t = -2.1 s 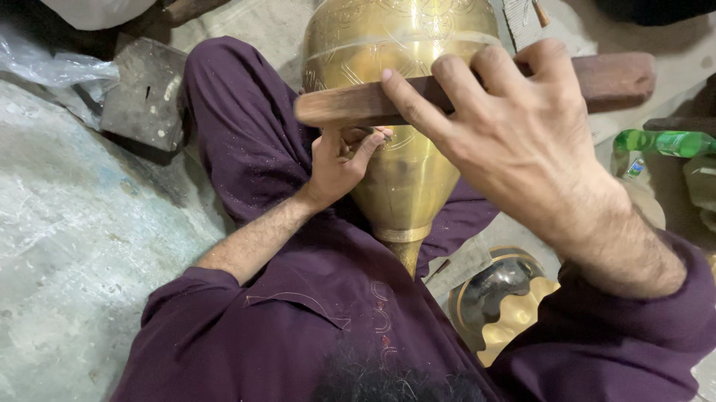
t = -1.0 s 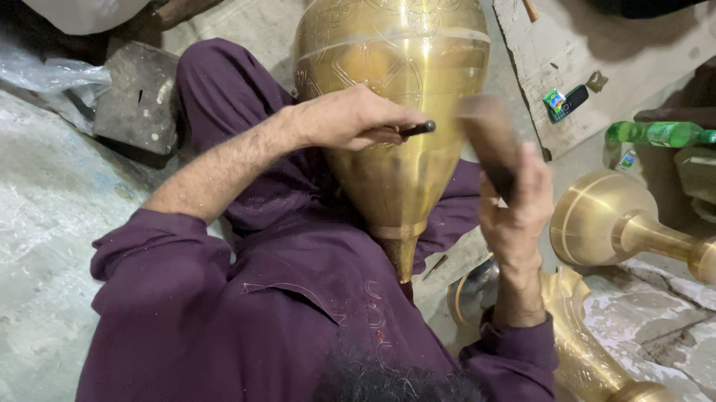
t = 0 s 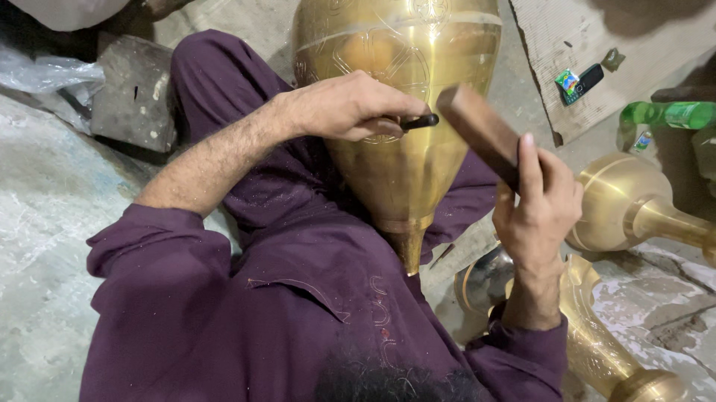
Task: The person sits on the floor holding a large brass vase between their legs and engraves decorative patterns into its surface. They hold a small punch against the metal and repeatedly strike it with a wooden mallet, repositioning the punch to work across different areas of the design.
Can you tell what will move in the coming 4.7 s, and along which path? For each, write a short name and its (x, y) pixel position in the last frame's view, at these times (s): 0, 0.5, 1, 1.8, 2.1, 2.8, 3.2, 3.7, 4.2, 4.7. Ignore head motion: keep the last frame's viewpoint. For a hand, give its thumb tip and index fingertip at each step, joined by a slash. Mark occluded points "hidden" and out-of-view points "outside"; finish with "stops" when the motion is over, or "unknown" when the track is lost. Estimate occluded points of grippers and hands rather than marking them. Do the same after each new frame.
wooden mallet stick: (498, 151) (482, 182) (482, 182) (517, 84) (505, 69) (516, 82) (506, 80) (424, 86) (524, 40) (453, 28)
small dark metal punch: (416, 123) (428, 149) (441, 147) (389, 100) (384, 97) (386, 104) (390, 107) (376, 96) (362, 84) (364, 92)
left hand: (398, 138)/(427, 116) (402, 152)/(442, 148) (416, 145)/(455, 154) (388, 122)/(395, 85) (385, 118)/(385, 81) (389, 123)/(391, 85) (390, 125)/(392, 96) (378, 129)/(371, 110) (380, 105)/(368, 71) (380, 110)/(368, 80)
right hand: (510, 180)/(530, 139) (464, 200)/(509, 173) (456, 196)/(502, 177) (537, 106)/(515, 60) (534, 94)/(503, 52) (525, 91)/(493, 56) (521, 83)/(482, 48) (446, 101)/(374, 67) (539, 52)/(498, 13) (492, 43)/(414, 15)

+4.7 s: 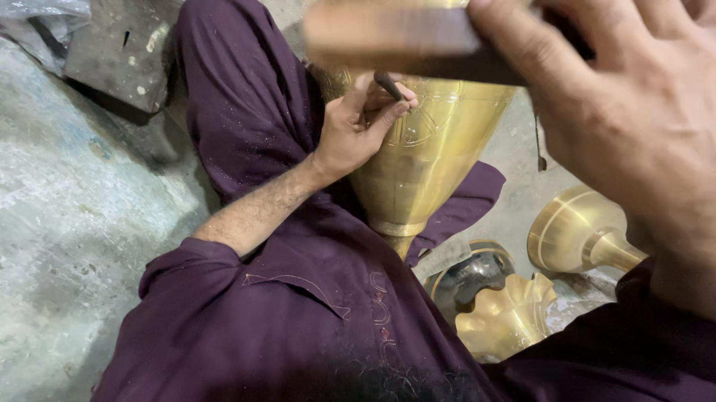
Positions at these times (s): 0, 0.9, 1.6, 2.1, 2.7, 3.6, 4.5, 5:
wooden mallet stick: (526, 47) (495, 68) (503, 70) (513, 67) (561, 86) (559, 123) (560, 117) (544, 116)
small dark metal punch: (390, 87) (384, 104) (387, 99) (389, 95) (410, 88) (444, 100) (402, 104) (403, 100)
left hand: (402, 108)/(397, 75) (395, 113)/(387, 93) (399, 112)/(388, 93) (404, 113)/(399, 94) (413, 112)/(420, 81) (425, 121)/(455, 89) (405, 123)/(407, 103) (410, 123)/(409, 90)
right hand: (557, 69)/(492, 25) (500, 83)/(424, 32) (517, 85)/(447, 45) (549, 98)/(501, 57) (562, 108)/(559, 57) (557, 155)/(615, 107) (571, 131)/(534, 86) (551, 126)/(525, 83)

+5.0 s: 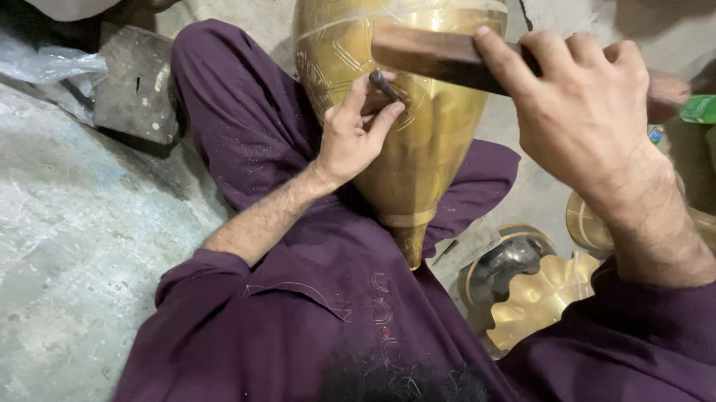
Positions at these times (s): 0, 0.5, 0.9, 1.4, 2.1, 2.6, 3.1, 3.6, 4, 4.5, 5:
wooden mallet stick: (524, 69) (530, 64) (559, 78) (559, 113) (531, 160) (533, 192) (493, 214) (456, 197) (445, 198) (470, 181) (493, 157)
small dark metal punch: (385, 87) (389, 98) (414, 89) (442, 93) (459, 114) (457, 131) (437, 155) (420, 162) (411, 164) (355, 57) (350, 66)
left hand: (397, 109)/(389, 76) (404, 109)/(397, 94) (414, 108)/(417, 83) (422, 114)/(454, 80) (436, 126)/(475, 111) (426, 135)/(463, 129) (408, 147)/(439, 153) (396, 151)/(425, 166) (396, 152)/(418, 171) (350, 85)/(366, 51) (355, 92)/(357, 58)
right hand: (535, 79)/(495, 39) (558, 81)/(517, 46) (560, 82)/(536, 35) (539, 148)/(582, 100) (504, 171)/(564, 147) (486, 190)/(542, 181) (461, 196)/(510, 205) (449, 192)/(480, 195) (451, 185)/(484, 192) (450, 178)/(490, 157) (466, 171)/(501, 145)

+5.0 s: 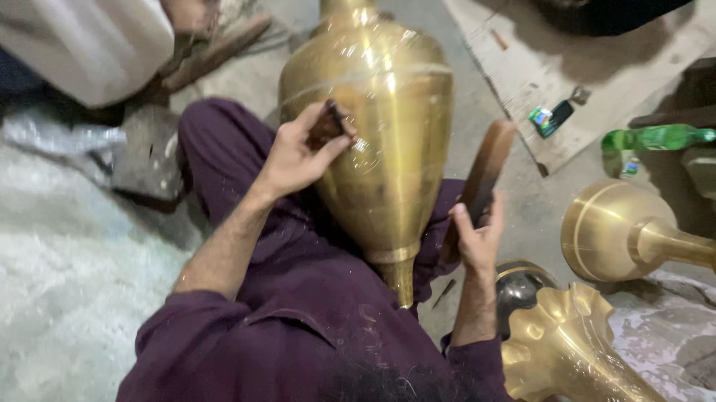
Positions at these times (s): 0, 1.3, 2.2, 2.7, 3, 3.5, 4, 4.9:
wooden mallet stick: (479, 190) (415, 106) (445, 215) (454, 222) (491, 220) (471, 177) (479, 128) (456, 118)
small dark metal punch: (338, 118) (351, 132) (416, 176) (414, 180) (415, 168) (403, 149) (380, 134) (367, 135)
left hand: (344, 140)/(343, 112) (352, 153)/(348, 119) (388, 176)/(424, 178) (388, 177)/(422, 182) (390, 170)/(426, 169) (384, 160)/(413, 141) (372, 153)/(383, 124) (366, 150)/(367, 120)
right hand: (455, 204)/(485, 178) (435, 121)/(398, 77) (432, 237)/(462, 207) (437, 231)/(469, 218) (459, 222)/(514, 205) (478, 202)/(488, 174) (481, 152)/(482, 105) (466, 123)/(429, 95)

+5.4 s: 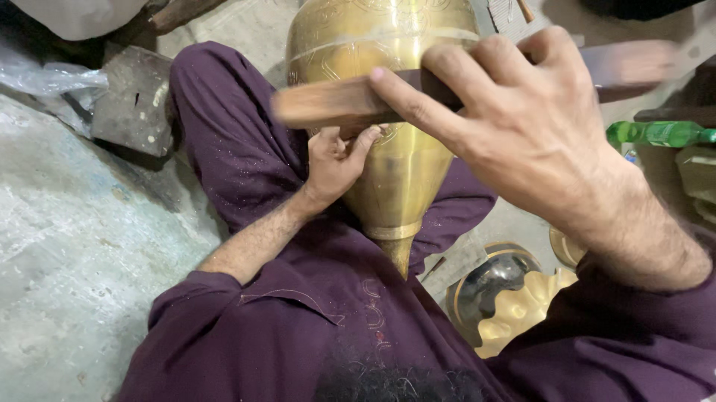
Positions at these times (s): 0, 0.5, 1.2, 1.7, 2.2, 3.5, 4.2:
wooden mallet stick: (470, 87) (498, 73) (424, 69) (473, 63) (453, 72) (510, 96) (490, 161)
small dark metal punch: (354, 131) (334, 104) (344, 116) (358, 113) (358, 112) (400, 95) (429, 124)
left hand: (375, 130)/(370, 110) (354, 112)/(338, 89) (363, 126)/(345, 111) (370, 122)/(360, 101) (371, 123)/(360, 99) (389, 118)/(405, 82) (407, 136)/(444, 115)
right hand: (453, 113)/(384, 74) (480, 82)/(438, 38) (436, 89)/(375, 51) (450, 83)/(386, 47) (443, 85)/(373, 40) (512, 122)/(517, 66) (491, 192)/(510, 150)

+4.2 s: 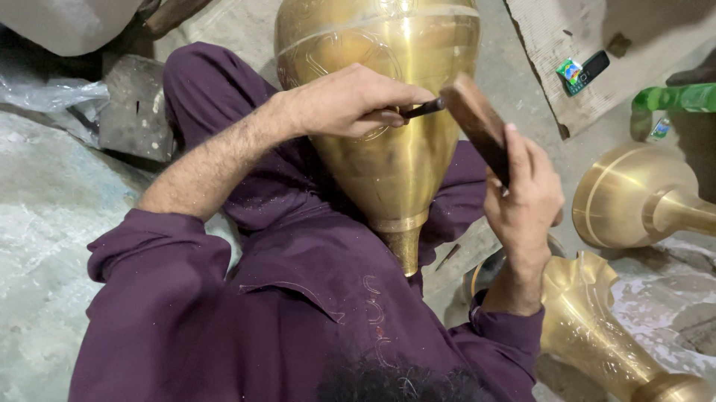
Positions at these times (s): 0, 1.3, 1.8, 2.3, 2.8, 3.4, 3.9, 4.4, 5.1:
wooden mallet stick: (492, 143) (473, 195) (463, 210) (464, 217) (479, 184) (510, 133) (528, 172) (466, 189) (539, 182)
small dark metal punch: (421, 109) (429, 159) (426, 165) (424, 158) (423, 143) (397, 108) (315, 74) (431, 134) (453, 150)
left hand: (399, 124)/(435, 99) (398, 156)/(432, 162) (397, 150)/(431, 169) (397, 146)/(427, 163) (392, 139)/(431, 141) (384, 124)/(400, 95) (329, 91)/(324, 65) (407, 145)/(446, 128) (423, 155)/(464, 149)
right hand: (495, 175)/(512, 130) (451, 205)/(504, 190) (445, 205)/(479, 204) (444, 204)/(473, 201) (462, 196)/(497, 179) (518, 152)/(505, 115) (488, 171)/(522, 147) (451, 197)/(474, 197) (487, 185)/(513, 182)

